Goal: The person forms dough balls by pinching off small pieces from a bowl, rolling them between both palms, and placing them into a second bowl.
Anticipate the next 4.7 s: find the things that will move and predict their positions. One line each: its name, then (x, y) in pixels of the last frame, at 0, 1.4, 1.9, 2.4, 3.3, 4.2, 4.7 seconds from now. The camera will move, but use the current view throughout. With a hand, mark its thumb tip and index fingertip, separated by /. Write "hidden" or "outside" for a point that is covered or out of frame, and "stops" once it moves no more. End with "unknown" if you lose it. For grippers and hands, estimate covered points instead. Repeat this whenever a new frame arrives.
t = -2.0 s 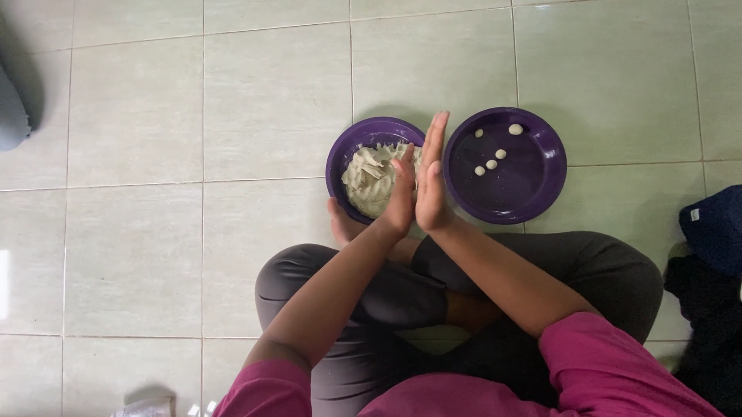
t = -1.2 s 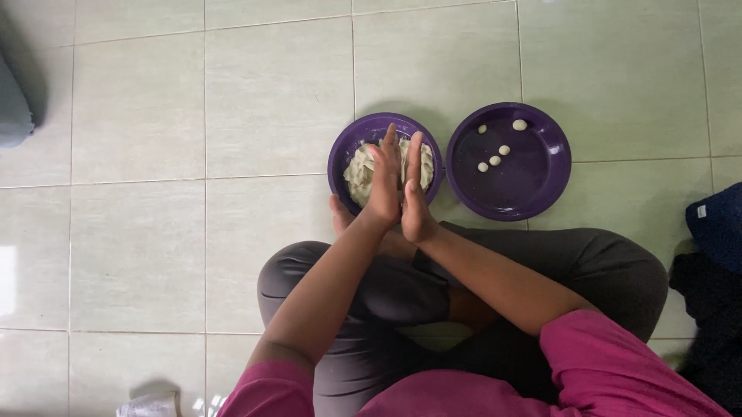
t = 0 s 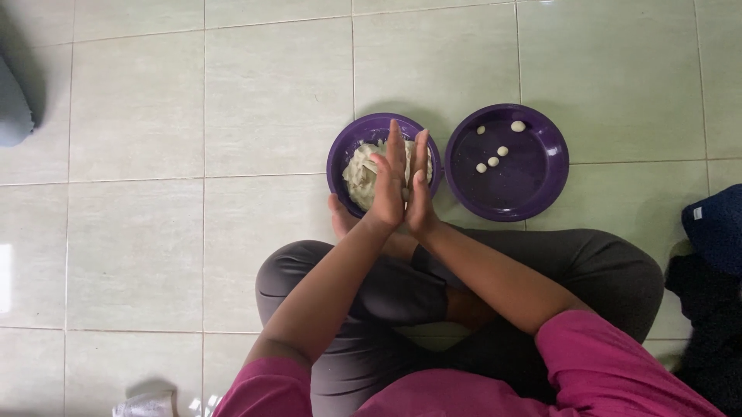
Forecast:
left hand: (376, 151)/(395, 119) (393, 163)/(420, 142) (378, 152)/(406, 133) (383, 169)/(390, 137) (383, 174)/(406, 145) (362, 142)/(393, 123) (345, 137)/(385, 116)
right hand: (451, 142)/(450, 106) (443, 143)/(450, 107) (430, 151)/(440, 111) (401, 183)/(412, 130) (426, 160)/(435, 113) (425, 142)/(428, 105) (419, 151)/(418, 110)

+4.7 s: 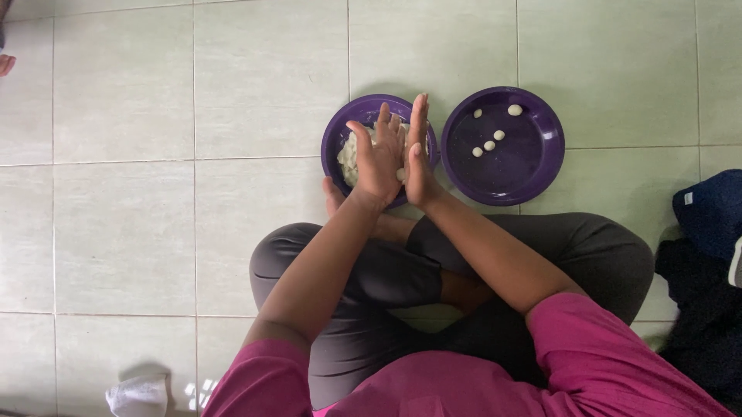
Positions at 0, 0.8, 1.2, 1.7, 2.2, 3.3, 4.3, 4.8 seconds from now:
small white dough ball: (401, 174) (403, 172) (403, 171) (400, 180) hidden (529, 160) (483, 150) (484, 138)
left hand: (342, 123)/(383, 101) (379, 126)/(408, 120) (354, 124)/(402, 105) (355, 122)/(398, 102) (361, 123)/(399, 109) (499, 140)/(511, 138) (459, 143)/(459, 142) (458, 148)/(460, 148)
right hand: (418, 138)/(418, 96) (429, 130)/(426, 90) (417, 143)/(422, 99) (411, 152)/(418, 106) (408, 155)/(413, 112) (522, 111)/(511, 85) (477, 154)/(473, 145) (488, 146)/(486, 148)

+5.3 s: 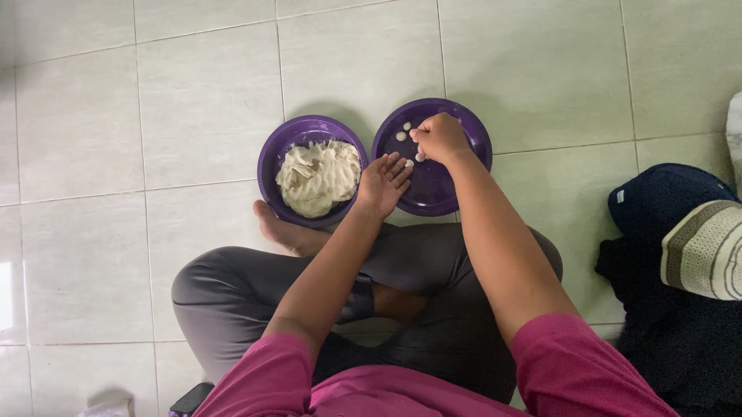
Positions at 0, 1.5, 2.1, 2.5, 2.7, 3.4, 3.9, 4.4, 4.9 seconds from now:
left hand: (384, 155)/(394, 153) (308, 168)/(319, 159) (272, 160)/(290, 154) (243, 150)/(284, 148) (270, 153)/(287, 152) (279, 144)/(296, 154) (284, 146)/(298, 157) stops
right hand: (416, 134)/(416, 141) (376, 153)/(374, 155) (327, 127)/(312, 134) (327, 117)/(301, 131) (308, 143)/(306, 137) (309, 172)/(303, 160) (314, 171)/(307, 163) stops

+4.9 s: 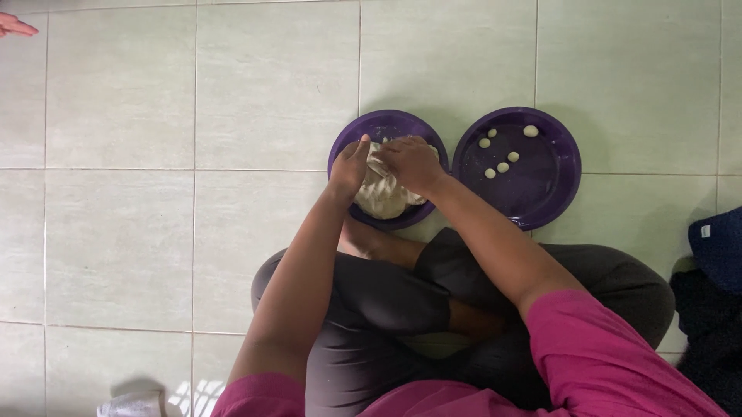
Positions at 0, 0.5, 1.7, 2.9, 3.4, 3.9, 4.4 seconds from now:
right hand: (384, 162)/(379, 155) (383, 162)/(383, 159) (381, 166)/(377, 162) (394, 167)/(388, 167) (400, 170)/(390, 171) (395, 182)/(387, 179) (386, 176)/(383, 174)

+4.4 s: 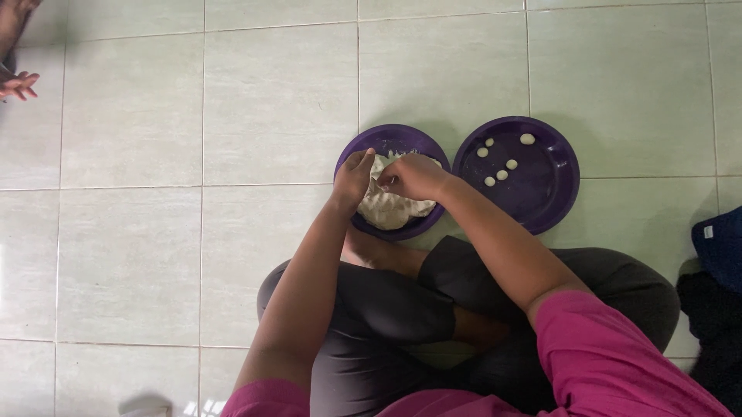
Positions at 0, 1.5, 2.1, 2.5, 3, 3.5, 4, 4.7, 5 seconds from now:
small white dough ball: hidden (378, 150) (411, 184) (411, 183) (419, 189) (427, 196) (437, 204) (422, 202) (416, 201)
left hand: (372, 150)/(370, 154) (382, 146)/(370, 134) (388, 139)/(417, 134) (406, 158)/(410, 139) (395, 158)/(424, 145) (398, 160)/(435, 148) (401, 159)/(443, 148) (404, 169)/(436, 151) (368, 151)/(408, 129)
right hand: (386, 185)/(383, 183) (381, 160)/(382, 145) (415, 189)/(417, 176) (405, 189)/(413, 180) (429, 198)/(417, 142) (455, 171)/(442, 125) (447, 179)/(451, 124) (460, 171)/(457, 121) (426, 196)/(425, 146)

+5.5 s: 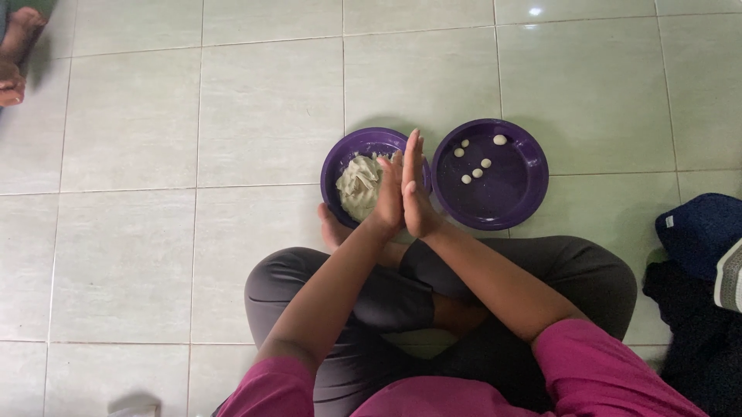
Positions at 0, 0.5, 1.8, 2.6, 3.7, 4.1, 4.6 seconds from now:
left hand: (371, 154)/(400, 143) (388, 137)/(416, 128) (387, 162)/(402, 147) (396, 166)/(417, 144) (386, 154)/(414, 141) (377, 147)/(405, 135) (379, 163)/(404, 150)
right hand: (412, 178)/(409, 133) (416, 174)/(417, 130) (438, 166)/(436, 123) (441, 155)/(443, 115) (419, 170)/(424, 127) (404, 190)/(411, 139) (412, 181)/(419, 134)

